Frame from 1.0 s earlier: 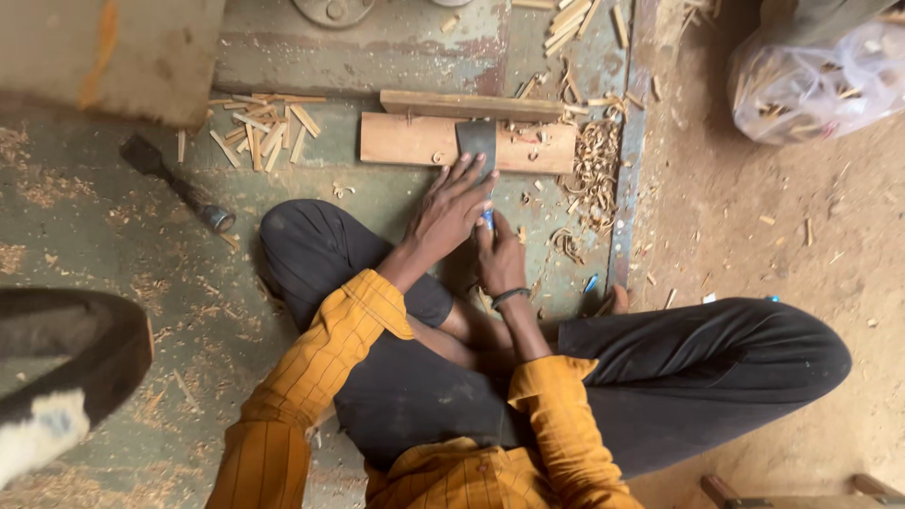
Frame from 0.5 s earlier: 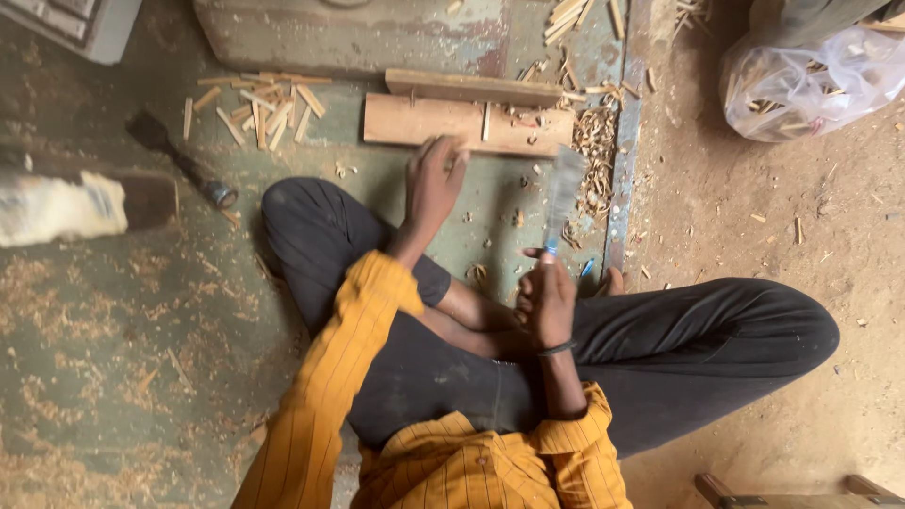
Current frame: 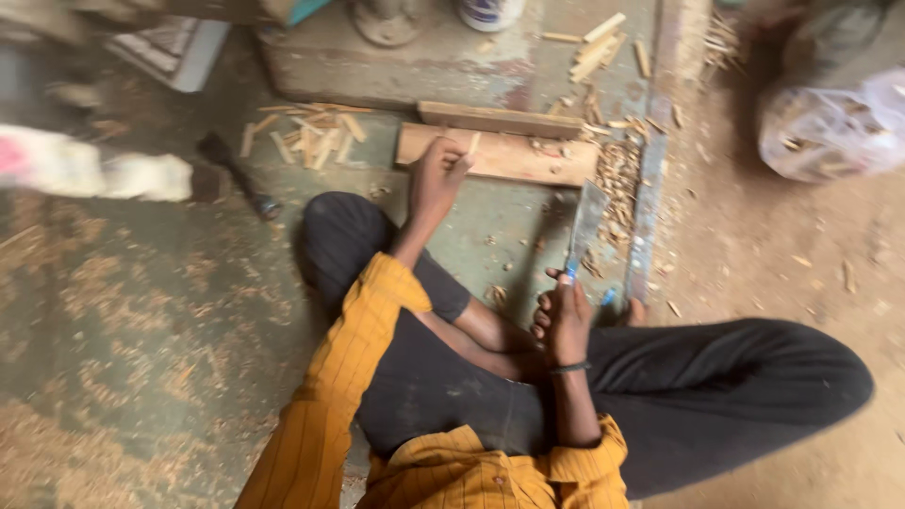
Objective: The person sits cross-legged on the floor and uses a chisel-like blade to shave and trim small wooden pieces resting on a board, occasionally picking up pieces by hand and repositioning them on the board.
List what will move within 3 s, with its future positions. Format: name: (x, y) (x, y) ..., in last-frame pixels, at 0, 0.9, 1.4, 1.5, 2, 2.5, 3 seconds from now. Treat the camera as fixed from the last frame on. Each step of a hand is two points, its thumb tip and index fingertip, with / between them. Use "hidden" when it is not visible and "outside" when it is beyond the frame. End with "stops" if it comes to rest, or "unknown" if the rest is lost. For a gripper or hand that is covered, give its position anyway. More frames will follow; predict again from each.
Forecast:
wide metal blade with blue handle: (580, 240) (583, 246) (572, 247) (575, 244) (569, 237) (571, 242) (521, 238)
small pale wooden stick: hidden hidden hidden hidden (478, 133) (497, 139) (499, 143)
left hand: (469, 160)/(459, 150) (588, 38)/(597, 22) (581, 67)/(573, 47) (536, 98)/(522, 72) (484, 142)/(478, 140) (508, 156)/(500, 144) (496, 173)/(501, 156)
right hand: (568, 279)/(551, 273) (562, 283)/(547, 276) (553, 285)/(539, 277) (554, 282)/(541, 275) (552, 278)/(542, 272) (552, 278)/(543, 272) (524, 276)/(523, 268)

